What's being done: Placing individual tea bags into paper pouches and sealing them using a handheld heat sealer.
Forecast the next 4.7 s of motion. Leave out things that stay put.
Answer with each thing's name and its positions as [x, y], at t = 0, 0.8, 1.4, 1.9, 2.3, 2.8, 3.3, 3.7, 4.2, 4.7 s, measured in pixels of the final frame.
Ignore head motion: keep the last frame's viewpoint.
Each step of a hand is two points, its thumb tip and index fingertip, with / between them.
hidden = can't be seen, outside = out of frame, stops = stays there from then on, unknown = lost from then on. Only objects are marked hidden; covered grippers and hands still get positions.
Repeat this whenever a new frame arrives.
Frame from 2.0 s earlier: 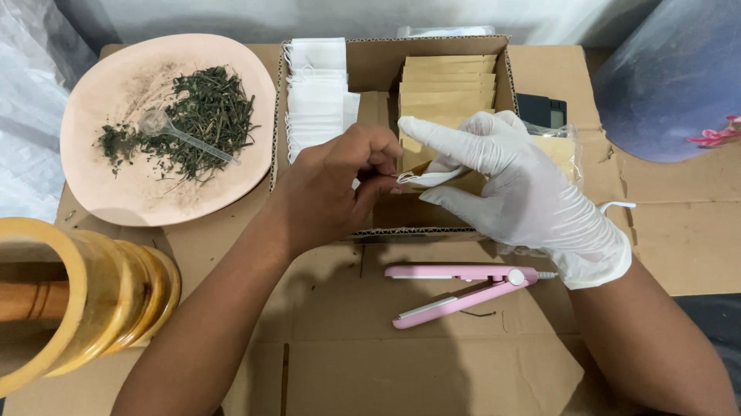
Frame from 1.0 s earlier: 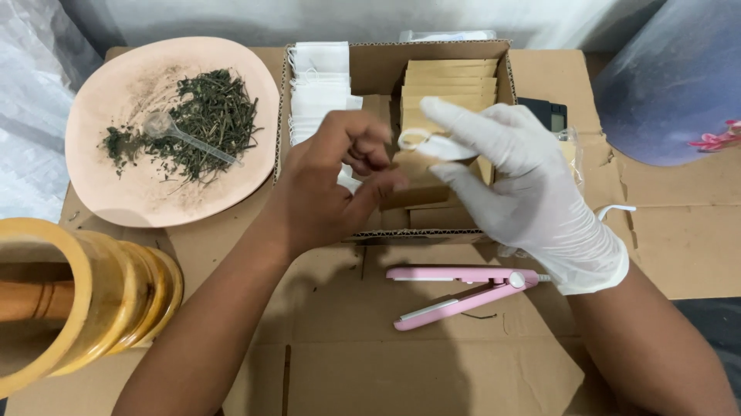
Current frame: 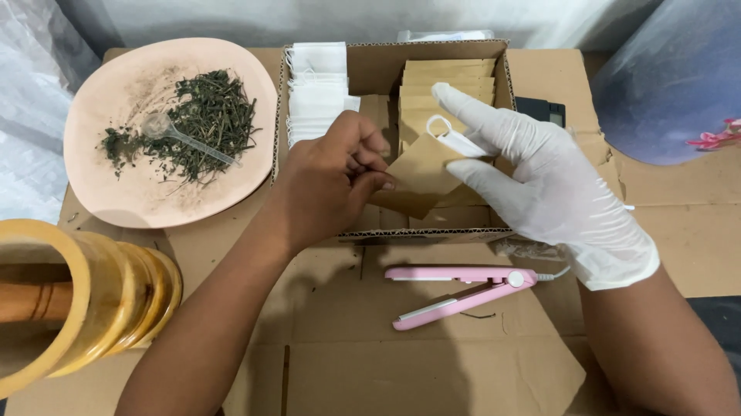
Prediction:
white drawstring tea bag: [461, 143] [454, 150] [452, 156] [468, 139] [465, 124] [457, 108] [464, 128] [455, 113] [454, 127] [435, 120]
brown kraft paper pouch: [417, 176] [415, 177] [419, 177] [427, 165] [427, 164] [430, 157] [428, 166] [427, 159] [426, 166] [420, 162]
left hand: [386, 180]/[377, 153] [380, 178]/[371, 158] [381, 183]/[371, 162] [376, 191]/[377, 157] [375, 184]/[372, 158] [382, 188]/[375, 157] [382, 192]/[379, 160] [381, 197]/[382, 170] [383, 200]/[387, 170] [388, 194]/[388, 177]
right hand: [453, 169]/[439, 94] [447, 176]/[440, 91] [437, 193]/[425, 96] [448, 183]/[449, 70] [445, 177]/[443, 78] [449, 174]/[474, 39] [449, 176]/[452, 67] [449, 173]/[470, 46] [447, 176]/[449, 73] [439, 162]/[461, 63]

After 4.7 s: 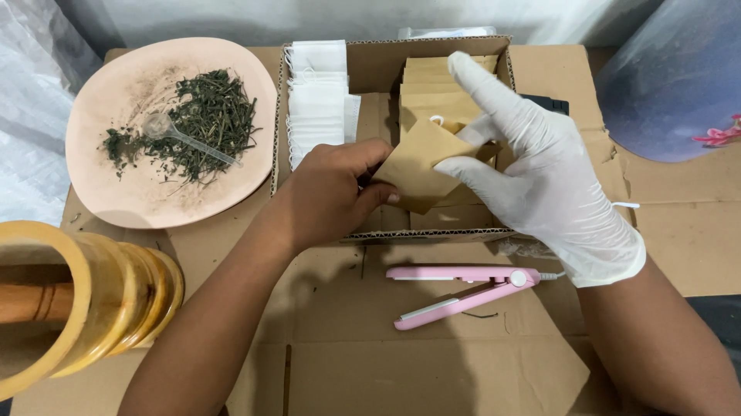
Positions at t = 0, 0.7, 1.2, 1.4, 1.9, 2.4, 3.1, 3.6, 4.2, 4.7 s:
brown kraft paper pouch: [421, 163] [422, 171] [416, 178] [415, 181] [413, 174] [413, 171] [411, 174] [411, 184] stops
left hand: [390, 195]/[389, 177] [388, 182]/[384, 180] [383, 187]/[374, 177] [383, 190]/[374, 179] [400, 202]/[399, 169] [379, 187]/[385, 167] [397, 166]/[390, 151] [407, 202]/[398, 182] [405, 181]/[383, 154] [398, 179]/[392, 150]
right hand: [441, 163]/[462, 63] [441, 169]/[447, 86] [435, 165]/[429, 104] [432, 160]/[422, 114] [430, 166]/[421, 107] [423, 159]/[439, 87] [420, 172]/[413, 143] [415, 190]/[405, 166] [426, 171]/[421, 153] [421, 172]/[413, 162]

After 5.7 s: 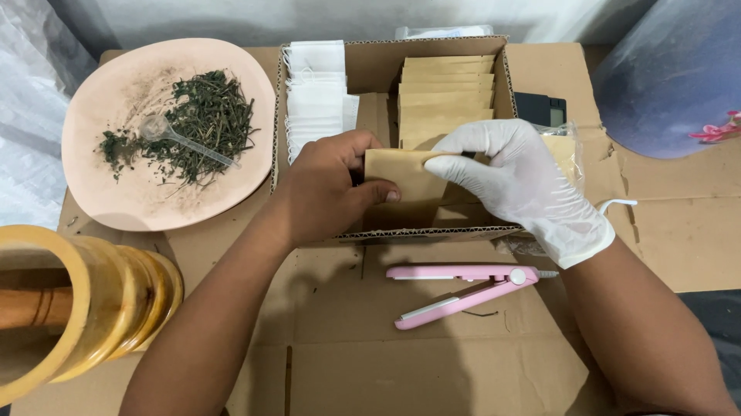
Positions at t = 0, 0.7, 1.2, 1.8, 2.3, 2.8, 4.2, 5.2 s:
left hand: [394, 192]/[376, 179] [388, 196]/[370, 186] [385, 178]/[371, 172] [394, 177]/[392, 177] [397, 172]/[396, 176] [393, 171]/[392, 176] [398, 178]/[391, 168] [396, 172]/[390, 175]
right hand: [425, 163]/[420, 160] [425, 167]/[424, 174] [418, 178]/[411, 157] [418, 179]/[404, 165] [420, 173]/[416, 177] [423, 171]/[424, 185] [422, 170]/[406, 157] [425, 174]/[422, 180]

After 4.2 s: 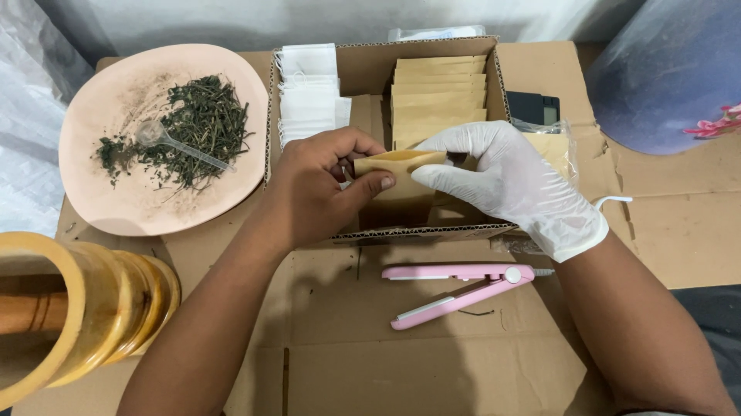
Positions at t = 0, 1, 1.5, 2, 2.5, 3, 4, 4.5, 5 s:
left hand: [390, 179]/[383, 169] [388, 173]/[382, 176] [387, 172]/[377, 176] [382, 170]/[371, 178] [384, 183]/[374, 172] [387, 187]/[377, 173] [382, 172]/[377, 161] [386, 166]/[382, 161] [382, 173]/[372, 170]
right hand: [414, 170]/[398, 157] [417, 174]/[414, 180] [417, 175]/[411, 177] [414, 174]/[411, 180] [410, 189]/[399, 164] [410, 184]/[428, 198] [418, 165]/[410, 162] [421, 162]/[417, 157] [420, 165]/[411, 138]

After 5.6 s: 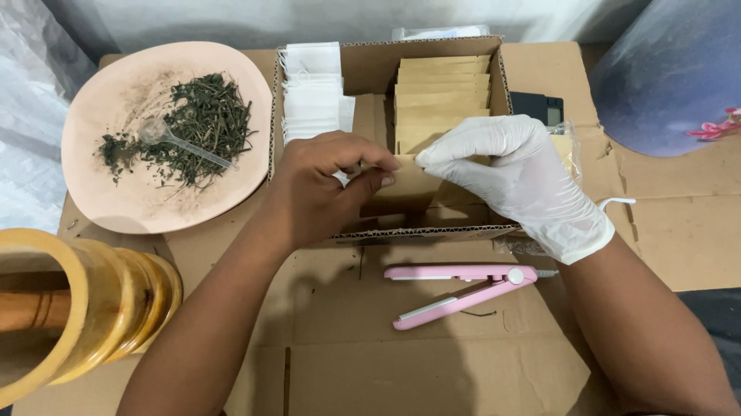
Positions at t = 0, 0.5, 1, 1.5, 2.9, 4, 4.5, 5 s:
left hand: [387, 174]/[394, 171] [388, 170]/[381, 161] [384, 163]/[376, 153] [384, 163]/[376, 152] [384, 159]/[382, 151] [395, 169]/[396, 163] [386, 162]/[378, 165] [386, 159]/[378, 161]
right hand: [425, 167]/[422, 161] [424, 164]/[423, 151] [422, 160]/[422, 145] [419, 163]/[421, 139] [421, 154]/[422, 145] [416, 168]/[415, 152] [417, 160]/[427, 154] [416, 156]/[425, 154]

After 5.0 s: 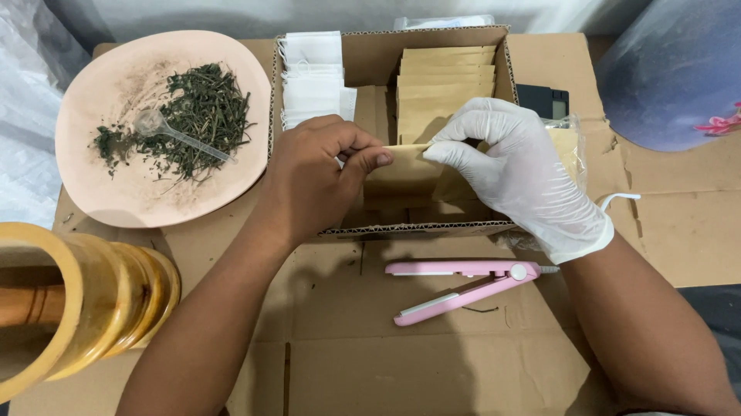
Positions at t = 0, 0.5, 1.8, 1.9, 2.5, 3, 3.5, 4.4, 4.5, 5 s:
brown kraft paper pouch: [403, 174] [408, 171] [408, 169] [409, 168] [409, 168] [411, 173] [407, 174] [406, 154] stops
pink handheld heat sealer: [467, 282] [467, 282] [467, 282] [467, 282] [460, 281] [494, 295] [493, 142] [465, 150] stops
left hand: [388, 154]/[380, 155] [380, 149]/[377, 148] [383, 172]/[381, 118] [384, 173]/[384, 123] [385, 173]/[397, 135] [392, 171]/[398, 144] [387, 166]/[397, 143] [387, 164]/[396, 150] stops
right hand: [419, 151]/[428, 149] [424, 154]/[421, 131] [444, 140]/[440, 96] [451, 141]/[459, 95] [467, 325]/[453, 249] [501, 314]/[481, 275] [476, 167]/[473, 102] [455, 160]/[441, 117] [459, 158]/[441, 116] [449, 159]/[445, 112]

